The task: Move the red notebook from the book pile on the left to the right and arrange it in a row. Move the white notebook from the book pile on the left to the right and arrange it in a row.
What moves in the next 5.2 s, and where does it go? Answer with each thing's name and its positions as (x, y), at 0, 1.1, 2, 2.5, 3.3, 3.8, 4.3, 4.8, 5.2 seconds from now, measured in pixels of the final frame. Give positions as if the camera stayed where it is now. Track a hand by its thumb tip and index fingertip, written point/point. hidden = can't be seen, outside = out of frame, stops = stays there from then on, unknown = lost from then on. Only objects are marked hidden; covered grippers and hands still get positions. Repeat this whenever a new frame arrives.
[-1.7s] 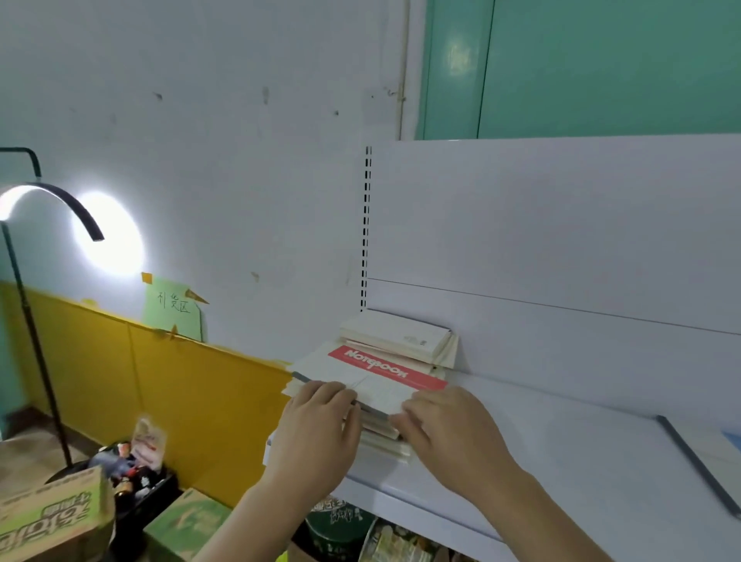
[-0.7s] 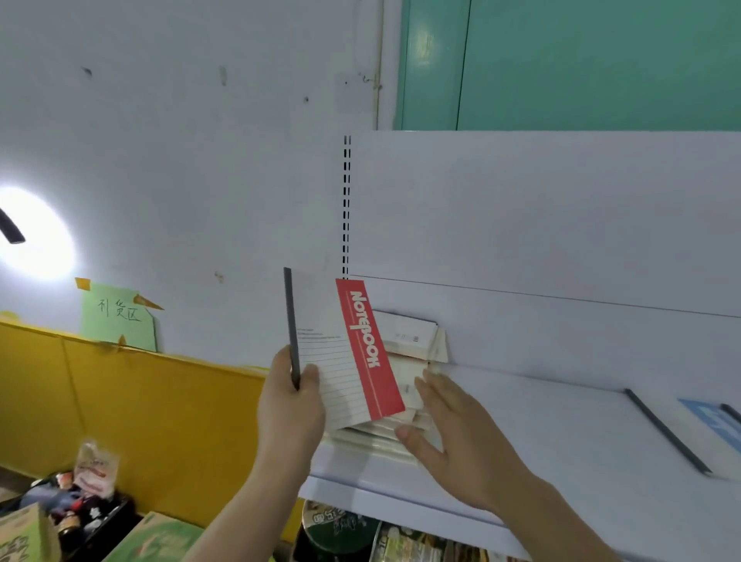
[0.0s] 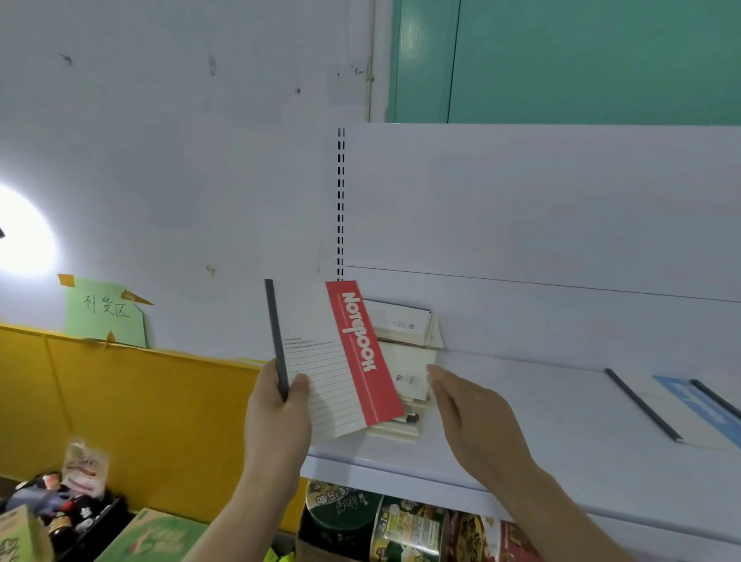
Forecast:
red-striped notebook: (333, 357) outside outside outside outside stops
cream-white notebook: (405, 371) (405, 371) (405, 371) (405, 371) (405, 371) (405, 371) (405, 371) (364, 359) (407, 300)
left hand: (301, 369)/(303, 352) outside outside outside outside/(701, 407) (533, 449)/(493, 415) (384, 398)/(368, 350) (360, 359)/(341, 329) (357, 321)/(343, 316)
right hand: (436, 385)/(425, 365) outside outside outside outside (596, 477)/(557, 405) (388, 396)/(396, 357) (391, 350)/(404, 372) (448, 316)/(434, 308)

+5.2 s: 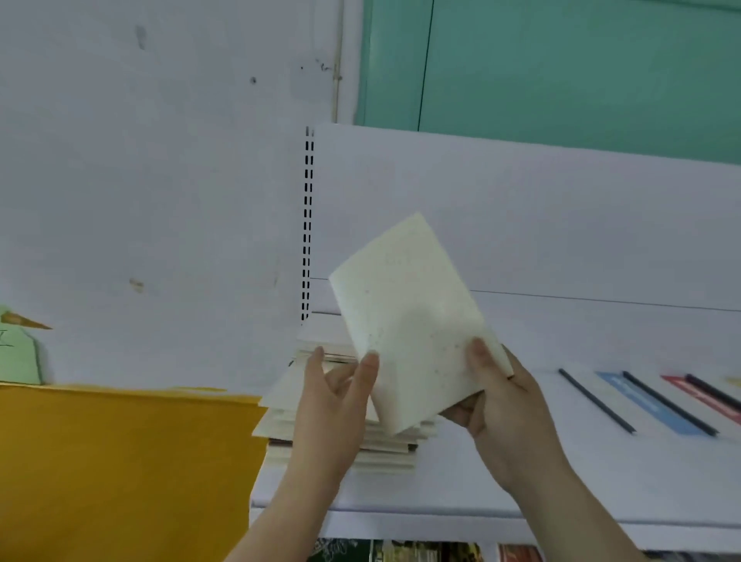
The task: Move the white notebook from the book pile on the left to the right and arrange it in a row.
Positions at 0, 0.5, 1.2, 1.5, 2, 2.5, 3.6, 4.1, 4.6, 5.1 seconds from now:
cream-white notebook: (417, 322) (298, 337) (341, 354) (369, 343) (478, 361) hidden hidden hidden hidden hidden
cream-white notebook: (289, 392) (289, 392) (473, 312) (450, 356) (552, 382) (575, 385) (569, 395) (567, 397) (560, 396) (560, 396)
left hand: (370, 350)/(338, 341) (272, 365)/(271, 346) (311, 373)/(314, 357) (375, 364)/(389, 361) (501, 386)/(508, 390) (537, 387)/(524, 386) (566, 425)/(526, 412) (551, 423)/(530, 395) (538, 386)/(510, 373) (383, 402)/(348, 387)
right hand: (473, 341)/(453, 332) (370, 420)/(385, 371) (525, 328)/(512, 320) (490, 377)/(475, 376) (595, 411)/(579, 388) (600, 396)/(593, 375) (601, 424)/(590, 397) (602, 422)/(588, 394) (568, 403)/(543, 372) (425, 415)/(418, 368)

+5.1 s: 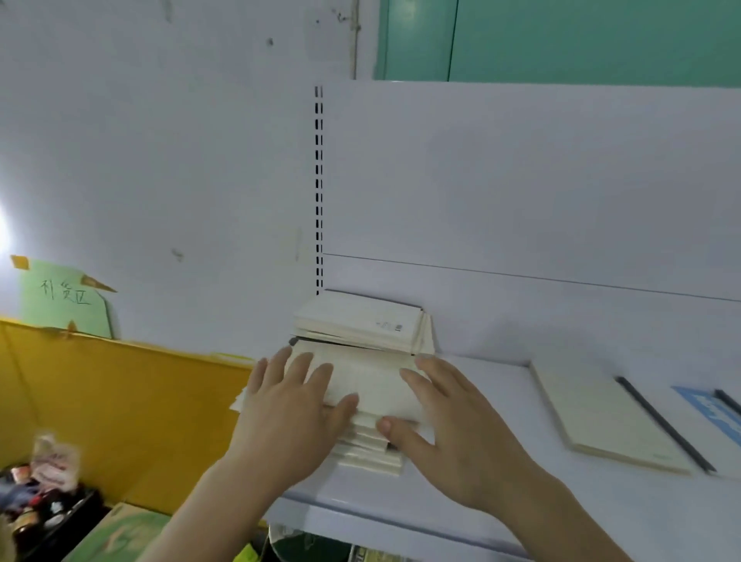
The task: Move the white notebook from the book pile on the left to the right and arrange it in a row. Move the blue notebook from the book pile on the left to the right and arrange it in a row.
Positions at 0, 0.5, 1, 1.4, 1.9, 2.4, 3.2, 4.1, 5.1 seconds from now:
cream-white notebook: (359, 380) (357, 386) (338, 338) (300, 367) (304, 366) (319, 336) (520, 377) hidden hidden
cream-white notebook: hidden hidden hidden (368, 391) (298, 343) (351, 372) (659, 430) (636, 411) (639, 408)
left hand: (353, 393)/(329, 371) (304, 382)/(291, 328) (284, 348)/(288, 329) (239, 368)/(239, 340) (281, 356)/(288, 335) (333, 362)/(331, 333) (588, 400)/(579, 384) (576, 392)/(550, 395) (614, 455)/(568, 386)
right hand: (386, 415)/(401, 359) (376, 393)/(381, 402) (366, 414)/(358, 383) (379, 409)/(377, 396) (337, 415)/(344, 374) (381, 446)/(388, 388) (710, 481)/outside (654, 429)/(663, 391) (651, 452)/(650, 401)

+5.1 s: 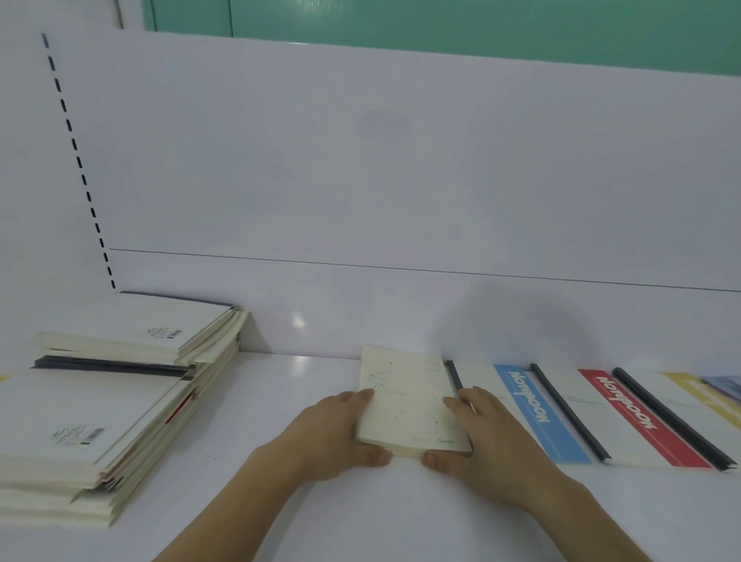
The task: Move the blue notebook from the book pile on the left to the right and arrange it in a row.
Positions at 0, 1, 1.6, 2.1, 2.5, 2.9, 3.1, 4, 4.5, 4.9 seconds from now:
blue-striped notebook: (75, 417) (75, 417) (156, 312) (96, 344) (56, 348) (67, 327) (119, 342) hidden hidden hidden
blue-striped notebook: hidden hidden outside outside outside outside (41, 355) (426, 463) (606, 466) (538, 405)
left hand: (392, 452)/(372, 380) outside/(29, 418) outside outside outside outside outside (352, 479)/(376, 467) (548, 465)/(550, 428) (553, 476)/(503, 406)
right hand: (422, 446)/(443, 387) outside/(88, 398) (62, 352)/(54, 374) (48, 439)/(84, 399) (44, 462)/(79, 459) (128, 364)/(122, 361) (154, 364)/(141, 370) (509, 553)/(506, 495) outside/(694, 482) (596, 464)/(595, 413)

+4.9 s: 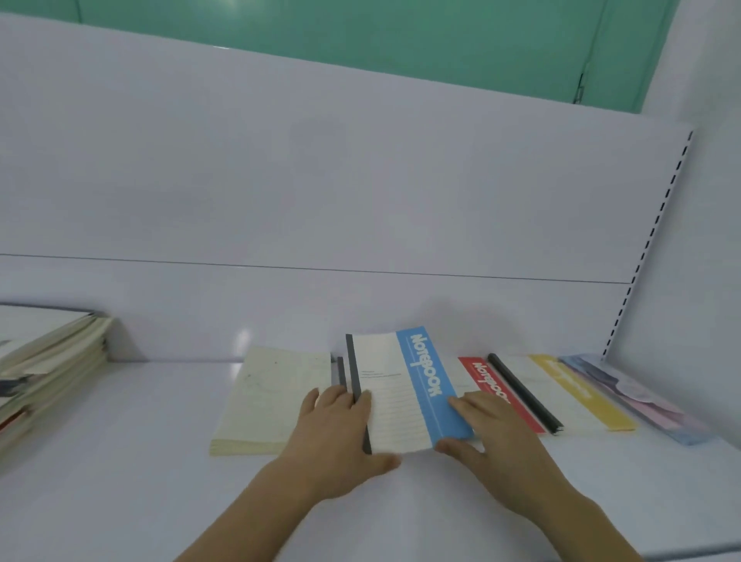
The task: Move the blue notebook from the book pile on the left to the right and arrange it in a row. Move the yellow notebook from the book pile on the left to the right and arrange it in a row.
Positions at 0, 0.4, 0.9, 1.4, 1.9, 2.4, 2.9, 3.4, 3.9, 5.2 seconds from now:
blue-striped notebook: (405, 390) (390, 396) (387, 398) (387, 397) stops
left hand: (400, 452)/(370, 394) (387, 438)/(355, 414) (381, 436)/(351, 414) (380, 417)/(356, 373) (153, 450)/(149, 411) outside outside outside outside outside
right hand: (435, 437)/(445, 392) (421, 427)/(424, 392) (417, 431)/(414, 405) (413, 425)/(410, 381) (202, 480)/(227, 395) outside outside outside outside outside

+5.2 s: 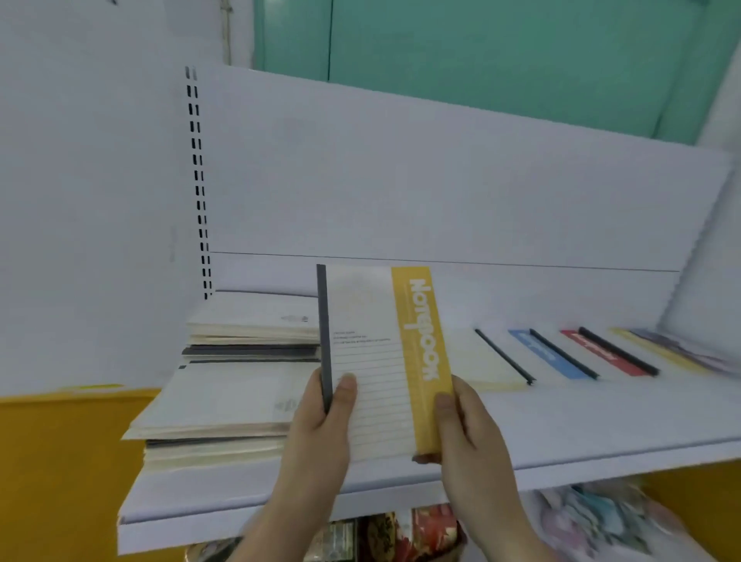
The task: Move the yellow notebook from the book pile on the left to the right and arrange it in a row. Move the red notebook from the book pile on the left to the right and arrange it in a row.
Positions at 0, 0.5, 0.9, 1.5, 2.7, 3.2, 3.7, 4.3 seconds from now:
yellow-striped notebook: (384, 362) (675, 383) outside (694, 340) (686, 345) (702, 342) outside hidden
left hand: (347, 372)/(359, 363) (651, 402)/(608, 354) outside/(740, 349) (693, 372)/(651, 330) (676, 376)/(645, 368) (682, 370)/(640, 345) (649, 359)/(608, 330) (507, 455)/(446, 415)
right hand: (442, 388)/(424, 372) outside outside (715, 379)/(716, 339) (708, 373)/(669, 349) (719, 361)/(676, 339) (714, 358)/(644, 329) (548, 452)/(498, 387)

